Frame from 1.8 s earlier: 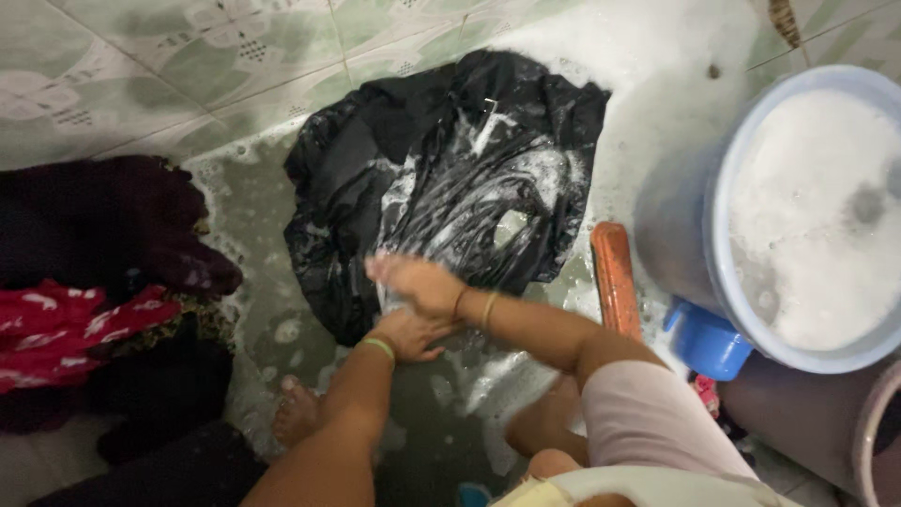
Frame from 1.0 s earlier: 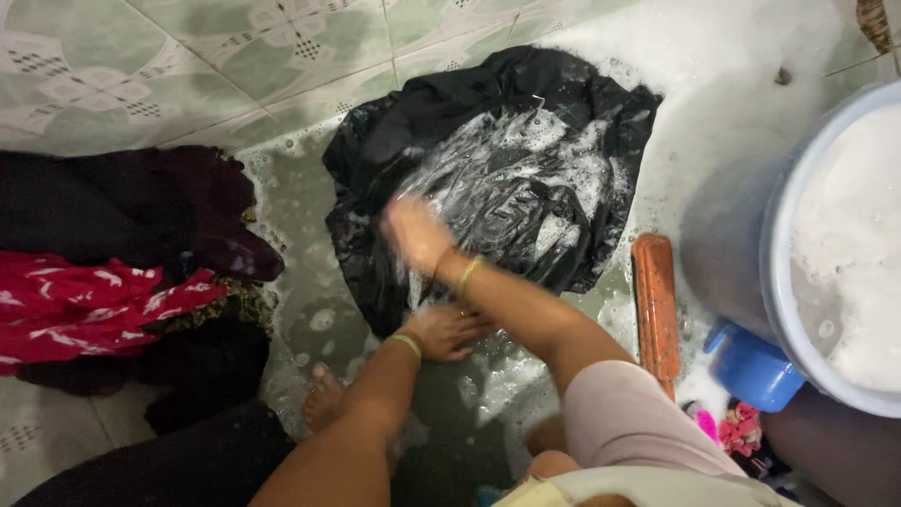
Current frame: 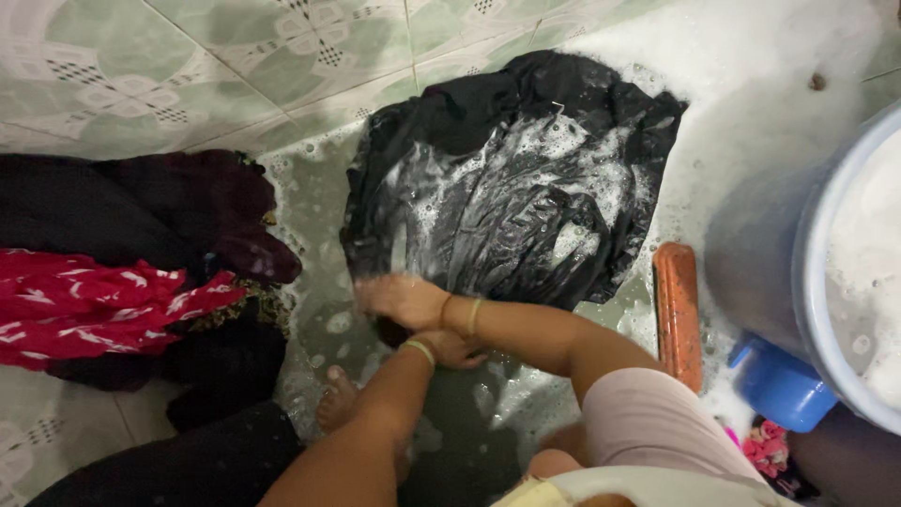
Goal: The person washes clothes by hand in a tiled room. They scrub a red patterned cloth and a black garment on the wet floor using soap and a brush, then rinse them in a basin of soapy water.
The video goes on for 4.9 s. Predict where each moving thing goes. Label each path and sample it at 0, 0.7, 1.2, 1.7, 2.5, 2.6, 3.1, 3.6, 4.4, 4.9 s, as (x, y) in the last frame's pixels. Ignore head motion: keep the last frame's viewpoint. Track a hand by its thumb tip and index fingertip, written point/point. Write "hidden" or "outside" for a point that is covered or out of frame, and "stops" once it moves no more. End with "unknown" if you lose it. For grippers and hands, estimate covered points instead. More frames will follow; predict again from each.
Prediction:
white soap bar: hidden (424, 160) (458, 199) (575, 147) (506, 282) (588, 222) (607, 186) (587, 134) (563, 219) (690, 293)
left hand: (484, 359)/(504, 335) (488, 355)/(502, 332) (486, 355)/(513, 329) (485, 354)/(512, 329) (480, 350)/(508, 321) (479, 350)/(507, 323) (480, 351)/(508, 324) (482, 352)/(511, 325) (491, 335)/(512, 303) (501, 330)/(523, 296)
right hand: (380, 275)/(358, 248) (423, 200)/(419, 163) (471, 197)/(468, 181) (560, 179)/(547, 157) (550, 247)/(557, 223) (586, 226)/(598, 212) (586, 199)/(594, 180) (551, 148)/(563, 126) (539, 239)/(561, 216) (689, 301)/(721, 297)

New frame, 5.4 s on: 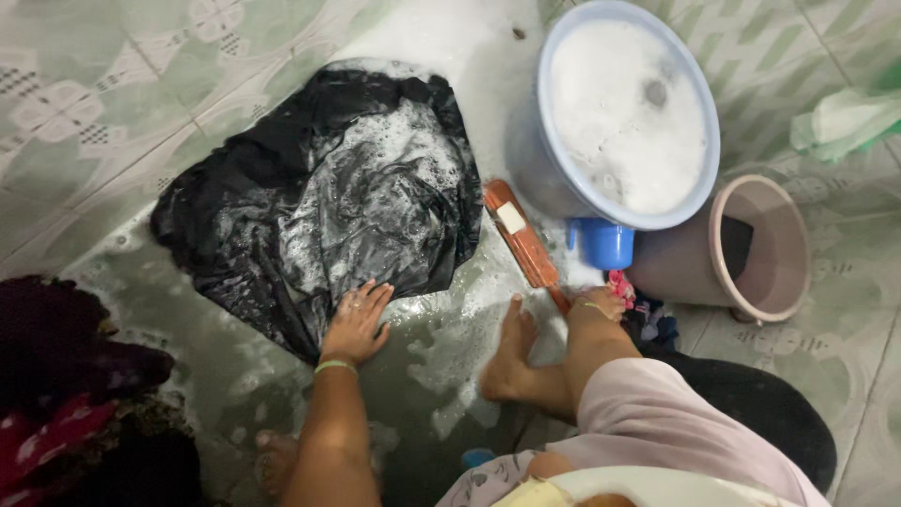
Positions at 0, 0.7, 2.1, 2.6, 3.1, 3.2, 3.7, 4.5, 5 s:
black garment: (327, 208) (322, 210) (318, 211) (301, 222) (299, 231) (299, 230) (301, 226) (318, 220) (316, 218)
scrub brush with pink bristles: (597, 300) (428, 238) (423, 224) (397, 295) (396, 191) (395, 188) (357, 268) (286, 175) (244, 257)
left hand: (386, 326)/(387, 287) (381, 327)/(381, 290) (381, 350)/(392, 335) (377, 366)/(386, 346) (377, 377)/(383, 369) (378, 372)/(386, 363) (380, 371)/(385, 359) (390, 369)/(397, 347) (393, 365)/(401, 337)
right hand: (548, 281)/(576, 283) (502, 184)/(509, 167) (411, 233)/(423, 206) (398, 274)/(372, 271) (375, 226)/(367, 208) (375, 230)/(365, 207) (363, 264)/(333, 246) (275, 230)/(252, 206) (252, 283)/(225, 274)

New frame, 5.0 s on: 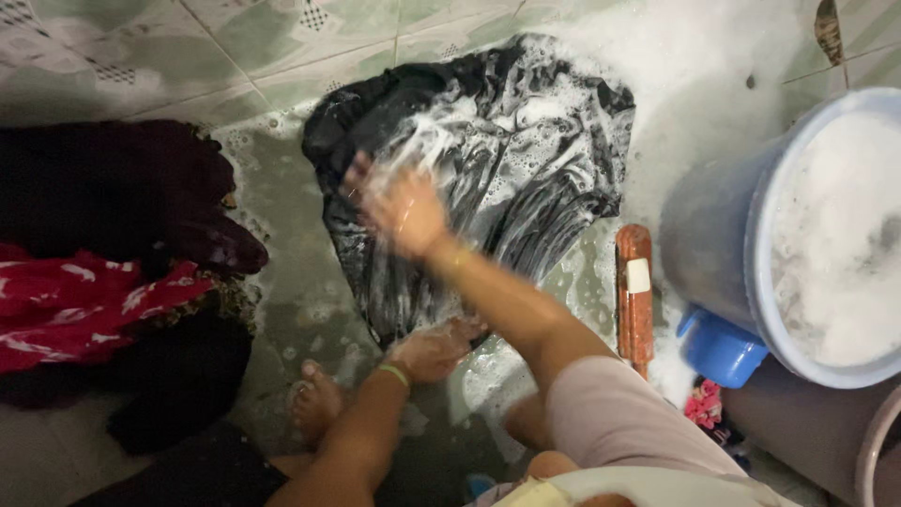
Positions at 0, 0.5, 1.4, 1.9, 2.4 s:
black garment: (462, 183) (464, 192) (490, 174) (438, 246) (428, 251)
scrub brush with pink bristles: (384, 190) (543, 121) (578, 253) (575, 255) (489, 287)
left hand: (456, 353)/(476, 331) (454, 358)/(465, 338) (508, 269)/(556, 219) (449, 336)/(462, 318) (450, 346)/(471, 314)
right hand: (379, 218)/(361, 198) (546, 114)/(560, 91) (568, 244)/(596, 235) (560, 249)/(589, 239) (479, 299)/(479, 281)

